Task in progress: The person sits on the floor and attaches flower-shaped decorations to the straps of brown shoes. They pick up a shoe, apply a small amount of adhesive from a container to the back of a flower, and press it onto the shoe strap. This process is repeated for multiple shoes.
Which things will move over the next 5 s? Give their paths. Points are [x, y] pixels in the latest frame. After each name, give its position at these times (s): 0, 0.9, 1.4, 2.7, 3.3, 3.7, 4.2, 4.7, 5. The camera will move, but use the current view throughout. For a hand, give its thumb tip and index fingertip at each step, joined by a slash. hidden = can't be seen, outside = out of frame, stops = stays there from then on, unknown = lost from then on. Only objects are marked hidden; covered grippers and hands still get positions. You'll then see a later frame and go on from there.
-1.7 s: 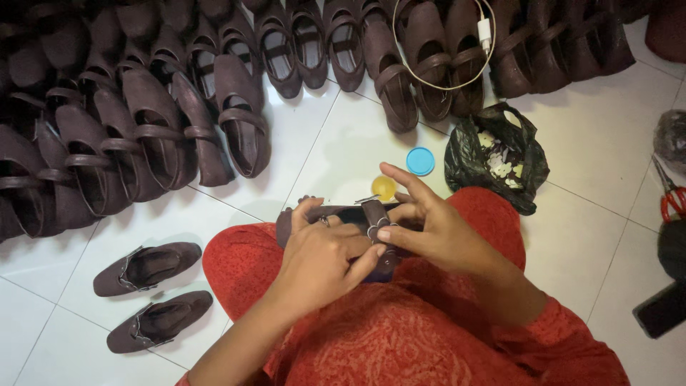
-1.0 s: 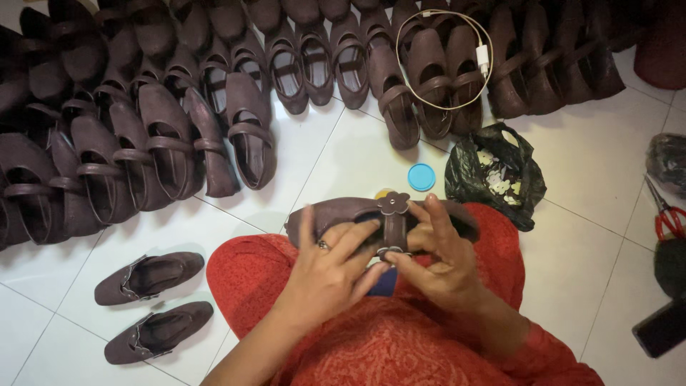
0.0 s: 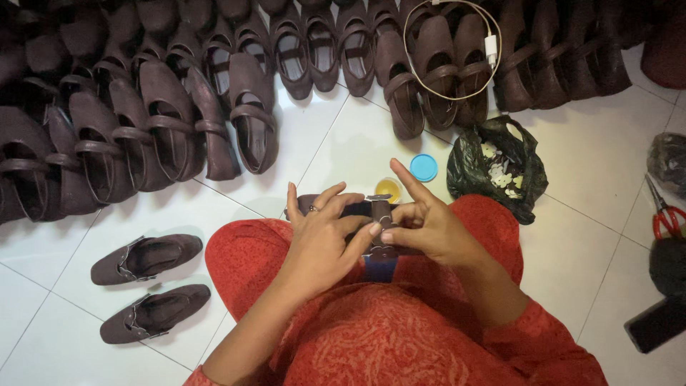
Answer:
brown strap shoe with flower decorations: [367, 218] [358, 208] [359, 197] [362, 218] [353, 237] [374, 250] [379, 192] [382, 202] [379, 200]
left hand: [372, 231]/[368, 228] [320, 234]/[277, 201] [336, 202]/[352, 187] [326, 207]/[361, 201] [294, 215]/[349, 210] [335, 199]/[380, 221] [335, 210]/[341, 213] [364, 212]/[371, 210] [360, 210]/[368, 209]
right hand: [388, 240]/[393, 165] [383, 221]/[388, 155] [381, 213]/[394, 151] [373, 219]/[390, 158] [411, 229]/[441, 166] [391, 203]/[424, 134] [425, 175]/[497, 145] [425, 195]/[508, 172] [427, 189]/[500, 166]

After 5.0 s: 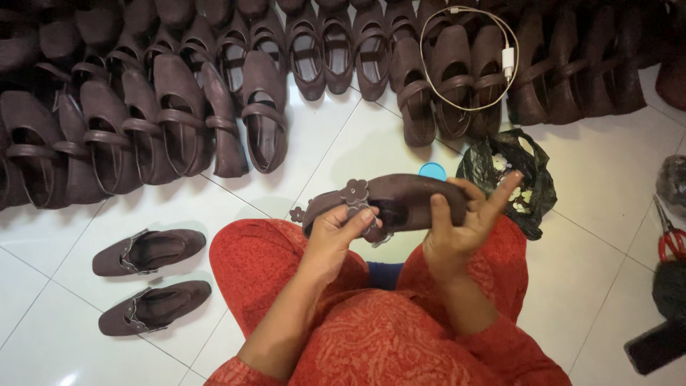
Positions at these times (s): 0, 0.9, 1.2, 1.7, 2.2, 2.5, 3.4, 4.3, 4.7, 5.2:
brown strap shoe with flower decorations: [388, 205] [348, 162] stops
brown flower decoration with white back: hidden hidden hidden hidden hidden [335, 223] [380, 218] [385, 230] [384, 236] [383, 237]
left hand: [368, 213]/[376, 212] [336, 187]/[346, 180] [335, 189]/[343, 182] [322, 217]/[321, 208] [321, 223]/[318, 216] [338, 223]/[329, 220] [377, 225]/[371, 199] [367, 230]/[362, 196] stops
right hand: [438, 196]/[514, 177] [397, 174]/[417, 148] [410, 212]/[406, 192] [391, 231]/[396, 207] [384, 225]/[393, 202] [383, 222]/[394, 208] [420, 238]/[406, 230] [405, 245]/[387, 230] [408, 239]/[391, 228] [440, 243]/[453, 219]

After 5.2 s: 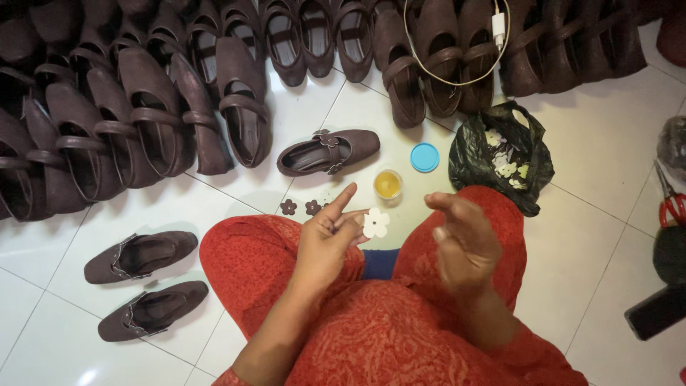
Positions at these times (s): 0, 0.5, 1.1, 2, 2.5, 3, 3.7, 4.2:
brown strap shoe with flower decorations: [329, 152] [329, 152] [329, 152] [334, 158] [350, 182] [365, 194] [370, 199] [370, 200]
brown flower decoration with white back: [375, 223] [376, 230] [378, 223] [382, 207] [377, 213] [374, 222] [371, 226] [369, 226]
left hand: [359, 217]/[354, 185] [365, 226]/[375, 205] [372, 218]/[386, 207] [337, 157]/[344, 154] [339, 195]/[356, 187] [343, 214]/[364, 219] [355, 224]/[371, 217] [372, 233]/[373, 216]
right hand: [431, 227]/[442, 202] [393, 234]/[414, 186] [389, 222]/[410, 173] [395, 208]/[404, 174] [390, 207]/[394, 163] [390, 212]/[393, 164] [387, 216]/[396, 169] [386, 220]/[396, 172]

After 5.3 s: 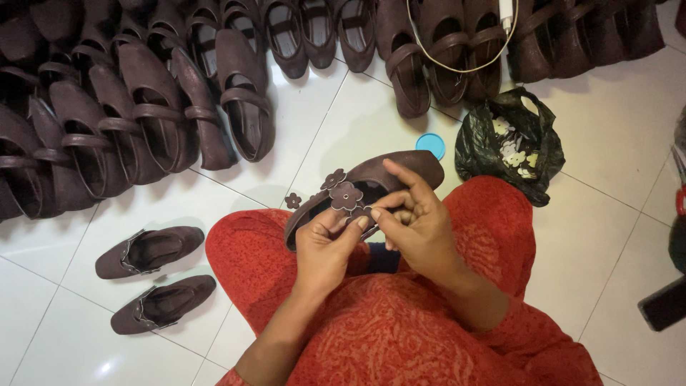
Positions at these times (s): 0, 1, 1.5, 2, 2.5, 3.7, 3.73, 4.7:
brown flower decoration with white back: [363, 219] [372, 202] [374, 210] [373, 211] [368, 204] [362, 200] stops
left hand: [363, 221]/[365, 206] [384, 225]/[381, 202] [368, 212]/[377, 217] [368, 210]/[375, 218] [345, 203]/[367, 201] [362, 201]/[369, 205] stops
right hand: [376, 212]/[387, 163] [378, 211]/[392, 149] [378, 221]/[391, 149] [375, 228]/[392, 148] [379, 238]/[389, 147] [384, 220]/[420, 146] [384, 221]/[420, 147] [384, 223]/[419, 154]

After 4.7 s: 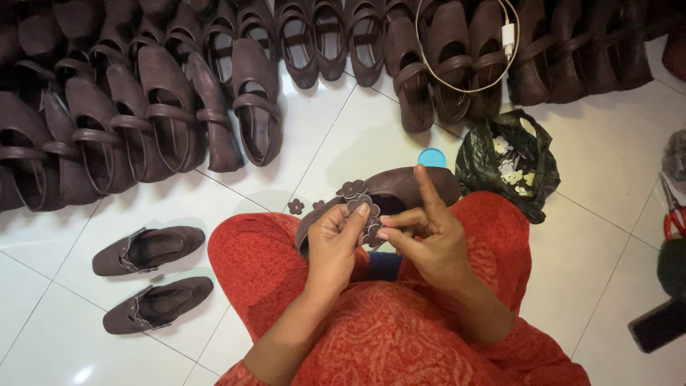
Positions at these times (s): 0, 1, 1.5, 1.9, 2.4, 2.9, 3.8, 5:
brown strap shoe with flower decorations: [375, 206] [378, 190] [382, 171] [380, 168] [372, 172] [386, 167] [380, 179] [398, 186]
brown flower decoration with white back: [363, 209] [363, 212] [360, 197] [360, 198] [358, 196] [372, 177] [369, 189] [381, 185]
left hand: [362, 208]/[370, 217] [365, 208]/[359, 188] [363, 203]/[353, 172] [362, 207]/[364, 183] [365, 202]/[370, 191] [410, 228]/[388, 192] [399, 230]/[366, 187] [401, 228]/[385, 189]
right hand: [385, 234]/[422, 169] [412, 201]/[461, 154] [388, 218]/[420, 161] [385, 211]/[429, 157] [386, 205]/[422, 160] [398, 214]/[435, 162] [401, 191]/[434, 196] [404, 193]/[447, 196]

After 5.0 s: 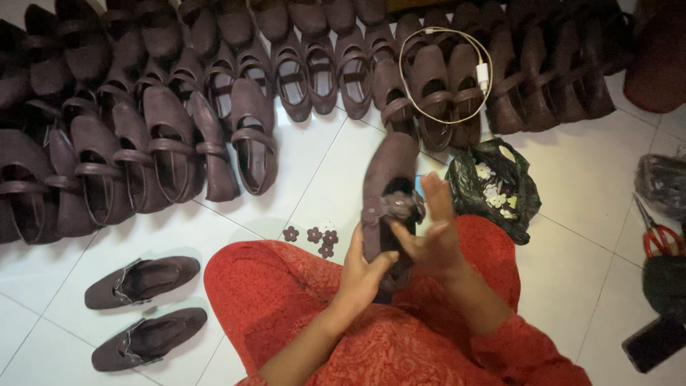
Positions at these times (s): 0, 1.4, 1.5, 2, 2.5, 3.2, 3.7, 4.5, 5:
brown strap shoe with flower decorations: [389, 212] [363, 202] [362, 200] [170, 278] [164, 385] [168, 370] [156, 385] stops
brown flower decoration with white back: [373, 211] [348, 213] [346, 212] [164, 286] outside [167, 377] outside hidden hidden
plain brown strap shoe: [252, 136] [252, 136] [252, 136] [252, 136] [252, 136] [252, 136] [252, 136] [293, 138] [352, 157]
left hand: [394, 253]/[377, 215] [385, 247]/[359, 209] [385, 243]/[360, 213] [212, 289]/[200, 286] outside [205, 372]/[197, 368] [216, 276]/[193, 273] [300, 192]/[304, 170] [322, 191]/[334, 185]
right hand: [395, 219]/[435, 221] [396, 200]/[448, 160] [396, 197]/[446, 157] [363, 215]/[401, 163] [349, 217]/[367, 162] [357, 221]/[371, 168] [367, 222]/[381, 171] [411, 234]/[433, 199] [404, 224]/[408, 205]

